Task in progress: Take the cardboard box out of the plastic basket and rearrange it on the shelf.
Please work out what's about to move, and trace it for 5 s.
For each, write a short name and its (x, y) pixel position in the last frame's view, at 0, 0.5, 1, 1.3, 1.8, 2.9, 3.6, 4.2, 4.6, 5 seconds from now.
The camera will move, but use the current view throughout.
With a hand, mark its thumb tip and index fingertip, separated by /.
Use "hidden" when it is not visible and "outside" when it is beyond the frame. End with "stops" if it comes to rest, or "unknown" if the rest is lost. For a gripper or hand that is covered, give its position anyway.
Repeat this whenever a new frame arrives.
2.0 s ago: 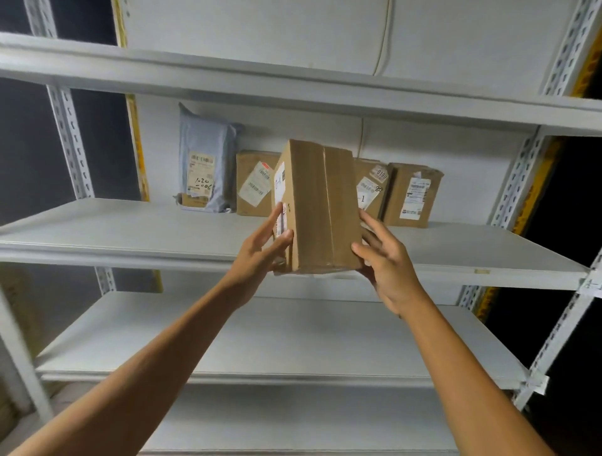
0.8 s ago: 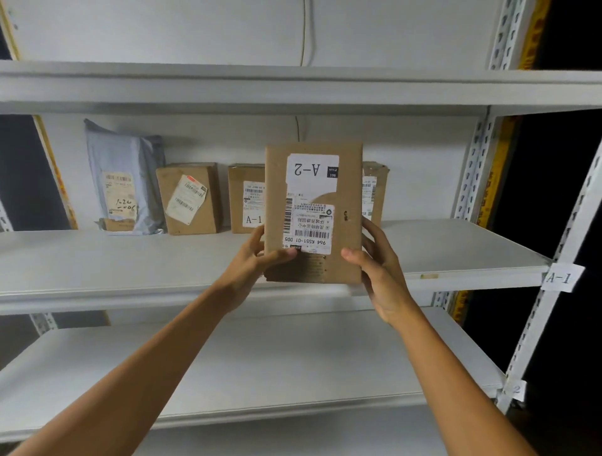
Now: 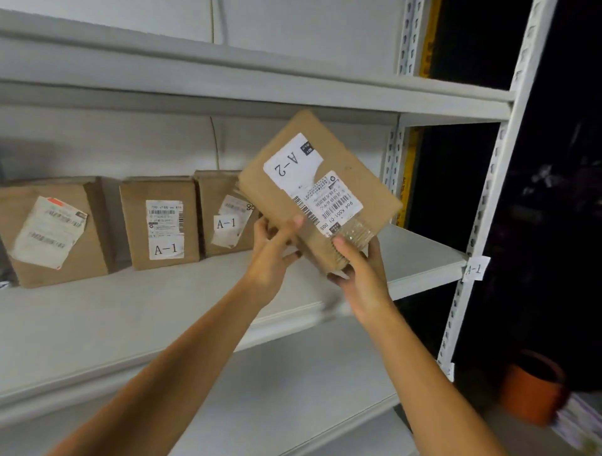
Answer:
flat brown cardboard box labeled A-2: (320, 192) (360, 196) (384, 198) (393, 193) (379, 206) (348, 198) (343, 201) stops
left hand: (303, 222)/(289, 215) (331, 206)/(324, 201) (370, 232)/(334, 197) (368, 216)/(345, 194) (368, 227)/(346, 184) (339, 227)/(345, 196) (395, 237)/(404, 219) outside outside outside
right hand: (331, 241)/(350, 221) (392, 216)/(385, 223) (399, 210)/(396, 207) (403, 203)/(405, 199) (381, 223)/(404, 198) (356, 209)/(361, 202) (416, 239)/(430, 227) outside unknown

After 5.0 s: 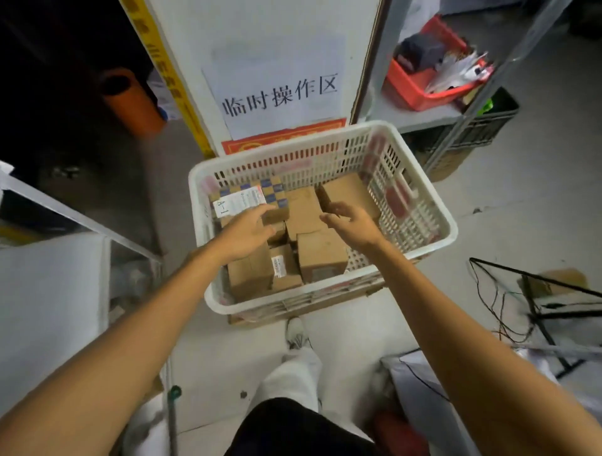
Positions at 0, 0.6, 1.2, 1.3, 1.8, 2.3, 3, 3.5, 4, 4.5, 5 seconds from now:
brown cardboard box labeled A-1: (322, 254) (322, 254) (322, 251) (323, 250) (336, 215) (292, 133) outside hidden hidden hidden hidden
left hand: (275, 227)/(276, 205) (298, 243)/(296, 233) (315, 251)/(301, 243) (317, 250)/(301, 243) (334, 226)/(307, 208) (280, 138)/(255, 123) (10, 16)/outside unknown
right hand: (320, 215)/(329, 207) (336, 232)/(341, 234) (332, 238)/(338, 239) (333, 236)/(338, 237) (346, 197)/(353, 207) (313, 89)/(303, 103) outside unknown

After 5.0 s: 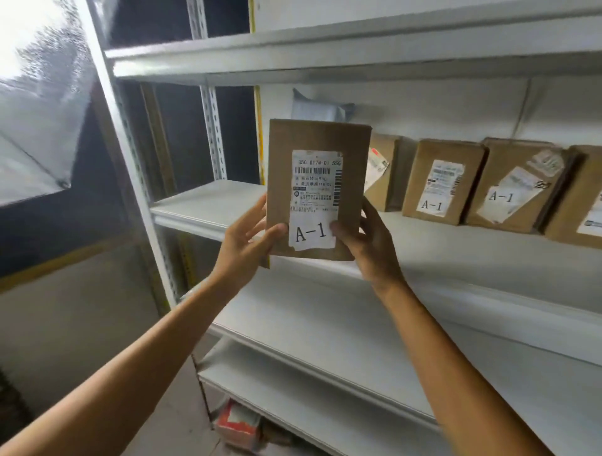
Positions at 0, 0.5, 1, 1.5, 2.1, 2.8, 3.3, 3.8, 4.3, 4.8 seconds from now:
brown cardboard box labeled A-1: (317, 190) (249, 181) (247, 170) (261, 163) stops
left hand: (287, 223)/(279, 191) (220, 200)/(218, 182) (225, 188)/(219, 175) (243, 179)/(239, 166) (241, 176)/(242, 161) (288, 195)/(300, 183) (528, 355)/(591, 332) unknown
right hand: (329, 223)/(347, 194) (255, 211)/(270, 188) (252, 192)/(262, 173) (262, 174)/(274, 171) (266, 172)/(268, 172) (309, 203)/(334, 188) (592, 405)/outside unknown

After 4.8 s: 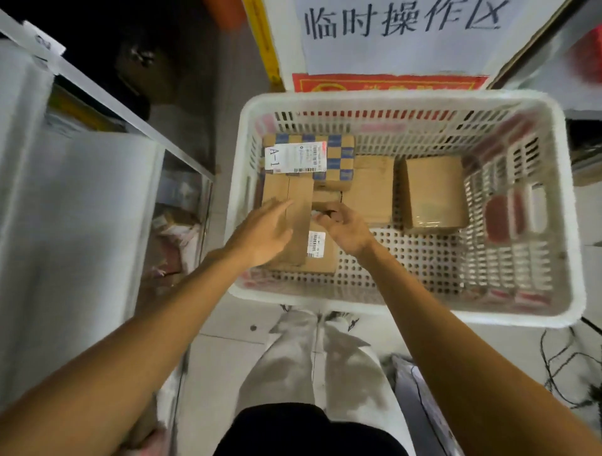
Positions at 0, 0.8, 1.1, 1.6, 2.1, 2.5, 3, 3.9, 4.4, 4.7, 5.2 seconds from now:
thick taped cardboard box labeled A-2: (288, 214) (309, 232) (309, 233) (274, 159) outside outside hidden hidden hidden hidden hidden
left hand: (291, 228)/(291, 195) (309, 246)/(283, 221) (303, 240)/(289, 225) (232, 156)/(236, 135) outside outside unknown
right hand: (313, 216)/(320, 209) (311, 229)/(326, 219) (310, 230)/(323, 218) (272, 159)/(293, 137) outside unknown

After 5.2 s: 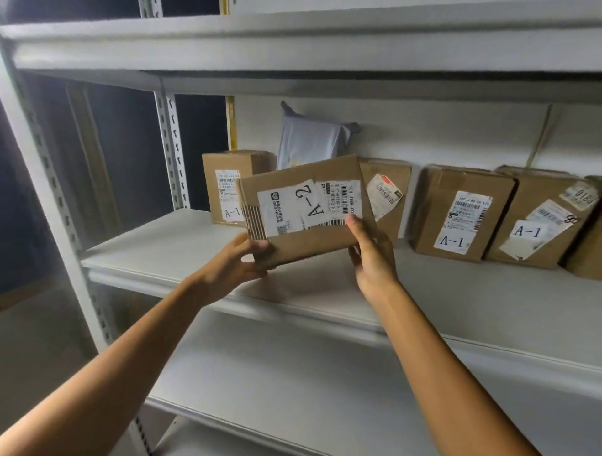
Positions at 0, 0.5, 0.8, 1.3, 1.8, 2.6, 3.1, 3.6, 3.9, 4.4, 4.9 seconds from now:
thick taped cardboard box labeled A-2: (307, 211) (288, 181) (285, 192) (249, 203) (221, 198) stops
left hand: (272, 248)/(275, 233) (260, 234)/(239, 196) (251, 227)/(242, 198) (228, 218)/(219, 200) (199, 214)/(194, 200) (172, 222)/(181, 214) (282, 264)/(293, 242) outside unknown
right hand: (343, 216)/(354, 218) (277, 200)/(302, 187) (277, 207)/(301, 194) (247, 212)/(267, 196) (216, 212)/(245, 193) (220, 220)/(244, 211) (317, 270)/(344, 251) outside unknown

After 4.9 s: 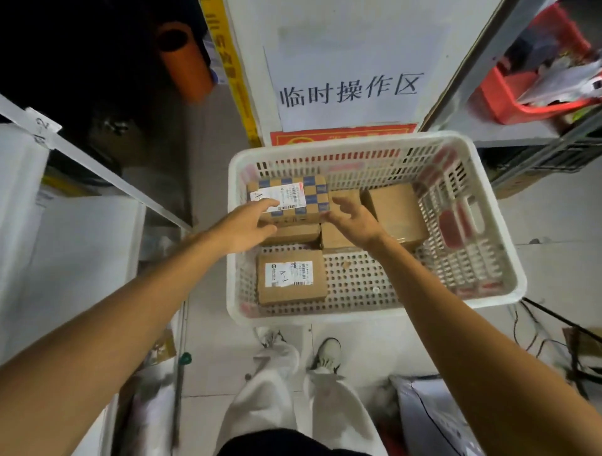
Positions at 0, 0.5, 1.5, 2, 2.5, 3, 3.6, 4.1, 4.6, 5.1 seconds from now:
blue checkered cardboard box: (289, 199) (290, 198) (315, 226) (237, 132) outside hidden hidden hidden hidden hidden
left hand: (278, 229)/(281, 203) (287, 220)/(290, 176) (308, 226)/(283, 210) (178, 168)/(172, 141) outside unknown
right hand: (323, 211)/(331, 199) (314, 203)/(324, 201) (327, 230)/(338, 224) (268, 134)/(276, 133) outside unknown

